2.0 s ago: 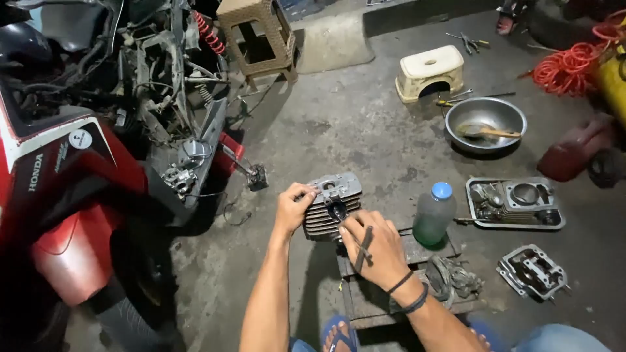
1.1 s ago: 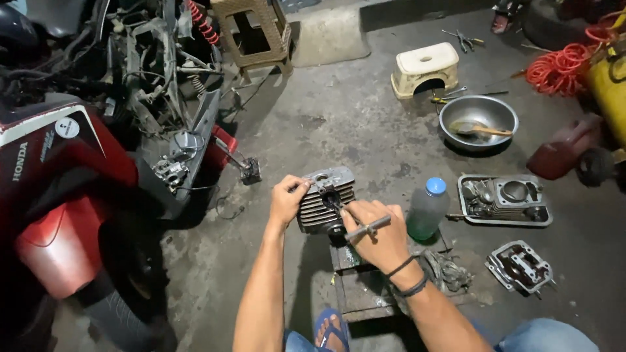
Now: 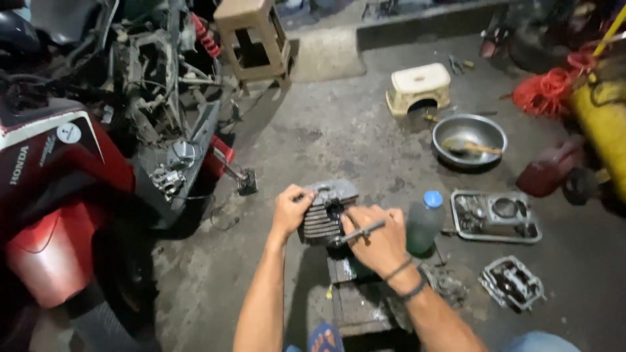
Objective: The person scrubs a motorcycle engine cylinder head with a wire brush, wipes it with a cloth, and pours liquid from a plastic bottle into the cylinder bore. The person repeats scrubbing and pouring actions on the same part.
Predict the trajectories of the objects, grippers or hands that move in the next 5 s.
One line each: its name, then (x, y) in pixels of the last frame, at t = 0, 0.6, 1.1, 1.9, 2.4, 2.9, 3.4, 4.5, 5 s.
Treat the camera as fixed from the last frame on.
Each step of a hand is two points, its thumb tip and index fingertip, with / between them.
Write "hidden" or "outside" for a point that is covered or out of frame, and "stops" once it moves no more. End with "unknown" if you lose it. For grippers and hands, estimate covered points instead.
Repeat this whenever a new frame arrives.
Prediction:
T-handle metal rod tool: (358, 229) (358, 222) (362, 227) (378, 232) (374, 235) (369, 238) (369, 230) (359, 237) (361, 236)

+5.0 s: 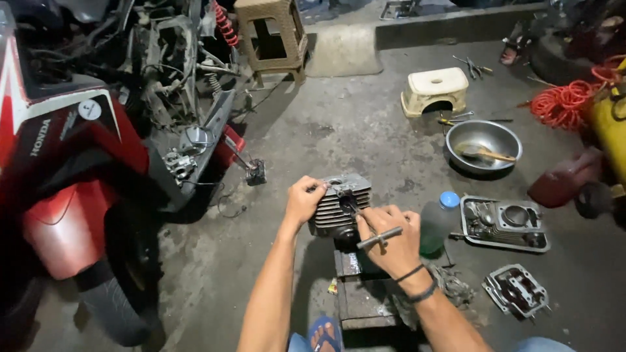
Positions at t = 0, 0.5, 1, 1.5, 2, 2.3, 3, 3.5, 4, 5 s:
finned metal cylinder head: (340, 206) (348, 210) (352, 224) (348, 226) (341, 228) (337, 226) (337, 221) (344, 231) (356, 237) (364, 251)
T-handle metal rod tool: (376, 234) (477, 285) (575, 302) (494, 294) outside (477, 337) (378, 224) (390, 244) (443, 300) (478, 329)
left hand: (326, 186)/(326, 188) (336, 200)/(336, 201) (344, 236)/(345, 233) (341, 241)/(342, 232) (333, 247)/(323, 223) (308, 218)/(299, 212) (327, 213)/(306, 200) (332, 240)/(315, 219) (350, 257)/(331, 239) (361, 285)/(349, 268)
right hand: (361, 218)/(362, 222) (464, 276)/(448, 272) (550, 276)/(535, 269) (473, 297)/(478, 281) (454, 340)/(458, 335) (455, 315)/(445, 302) (367, 195)/(367, 203) (377, 221)/(378, 225) (437, 294)/(412, 272) (449, 300)/(446, 294)

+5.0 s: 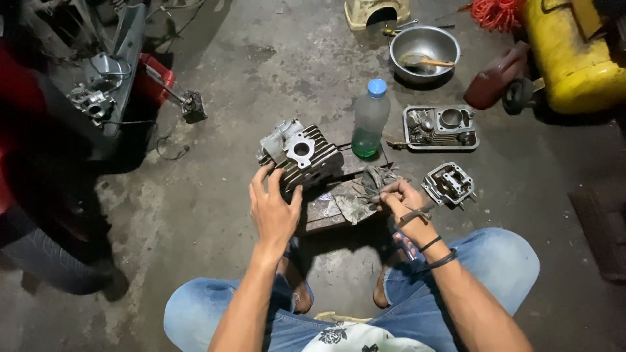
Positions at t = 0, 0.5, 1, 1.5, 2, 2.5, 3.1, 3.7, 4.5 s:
finned metal cylinder head: (301, 158) (302, 160) (302, 160) (302, 160) (302, 160) (311, 153) (295, 145) stops
T-handle metal rod tool: (403, 207) (408, 228) (399, 235) (434, 221) (364, 167) (373, 183) stops
clear plastic bottle with blue cap: (371, 120) (371, 120) (371, 120) (371, 120) (371, 120) (371, 114) (394, 210) (375, 207) (369, 206)
dirty grey rag: (367, 194) (373, 192) (382, 187) (373, 188) (377, 184) stops
left hand: (298, 188)/(283, 172) (348, 216)/(349, 209) (361, 187)/(355, 181) (352, 207)/(357, 198) (347, 214)/(333, 198) (317, 172)/(309, 131) (285, 139)/(272, 110) stops
right hand: (383, 193)/(381, 189) (393, 204)/(394, 200) (381, 220)/(383, 218) (406, 191)/(424, 201) (368, 175)/(370, 171) (356, 129)/(386, 107) (365, 201)/(369, 164) (350, 197)/(344, 163) (344, 195)/(341, 165)

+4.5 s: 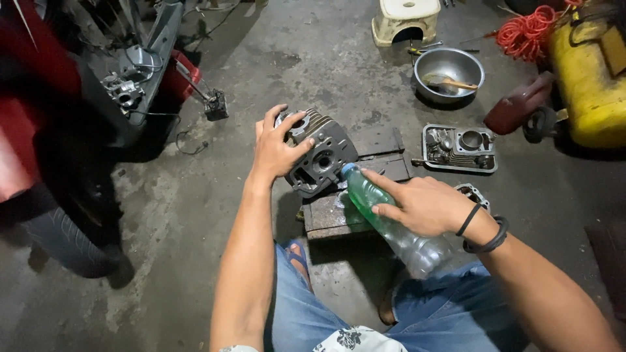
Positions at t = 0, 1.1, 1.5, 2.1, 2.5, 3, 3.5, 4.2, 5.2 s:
clear plastic bottle with blue cap: (395, 219) (378, 228) (375, 231) (373, 234) (375, 232) (378, 227) (389, 227) (457, 198) (451, 198)
left hand: (313, 146)/(304, 116) (313, 146)/(304, 116) (313, 146)/(304, 115) (313, 147)/(304, 116) (316, 147)/(307, 116) (329, 153)/(320, 120) (338, 157)/(330, 124) stops
right hand: (373, 206)/(369, 175) (376, 206)/(362, 192) (371, 205)/(363, 196) (368, 213)/(354, 197) (374, 207)/(362, 220) (379, 196)/(361, 208) (410, 203)/(389, 188) (419, 200)/(405, 219) (420, 207)/(410, 207)

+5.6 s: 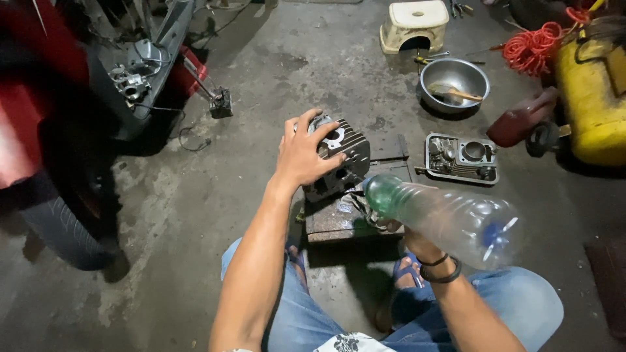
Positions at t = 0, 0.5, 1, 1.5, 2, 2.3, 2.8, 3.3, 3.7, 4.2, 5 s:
finned metal cylinder head: (335, 156) (335, 156) (334, 156) (335, 156) (328, 156) (327, 156) (324, 156) (319, 157) (316, 156) (316, 155) (308, 155)
clear plastic bottle with blue cap: (438, 215) (427, 213) (422, 224) (459, 198) (487, 178) (476, 181) (434, 217) (424, 234) (420, 229) (417, 225) (467, 186)
left hand: (342, 160)/(336, 128) (343, 161)/(336, 128) (342, 161)/(336, 128) (341, 160)/(335, 128) (323, 149)/(316, 119) (320, 149)/(314, 119) (316, 147)/(309, 119) (310, 145)/(303, 118) (303, 142)/(298, 117) (304, 143)/(299, 117) (301, 140)/(287, 115)
right hand: (424, 207)/(410, 205) (437, 206)/(418, 201) (461, 216)/(440, 212) (486, 206)/(466, 199) (509, 192)/(462, 198) (480, 182)/(440, 179) (388, 218)/(412, 186) (388, 225)/(392, 204) (382, 221)/(388, 205) (377, 217)/(391, 195) (484, 181)/(448, 188)

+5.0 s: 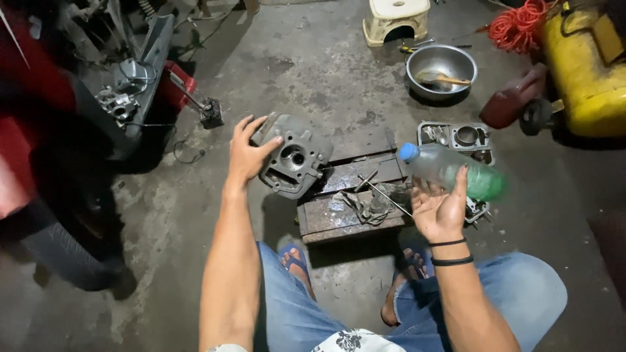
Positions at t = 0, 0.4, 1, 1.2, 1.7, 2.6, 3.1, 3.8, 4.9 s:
finned metal cylinder head: (292, 155) (292, 154) (289, 148) (289, 145) (295, 151) (331, 162) (330, 164) (332, 165) (326, 159)
clear plastic bottle with blue cap: (452, 171) (448, 169) (456, 167) (456, 168) (454, 165) (432, 214) (418, 223) (402, 220) (393, 230)
left hand: (284, 142)/(268, 119) (279, 135)/(268, 115) (275, 118)/(271, 108) (279, 115)/(274, 107) (283, 126)/(276, 109) (343, 161)/(331, 138) (340, 165)/(333, 142) (341, 162)/(334, 141) (328, 141)/(323, 126)
right hand: (467, 164)/(434, 175) (464, 160)/(429, 175) (473, 162)/(435, 172) (475, 161)/(435, 169) (472, 159)/(433, 162) (389, 213)/(409, 187) (384, 223)/(392, 196) (380, 224)/(381, 201) (370, 218)/(378, 199)

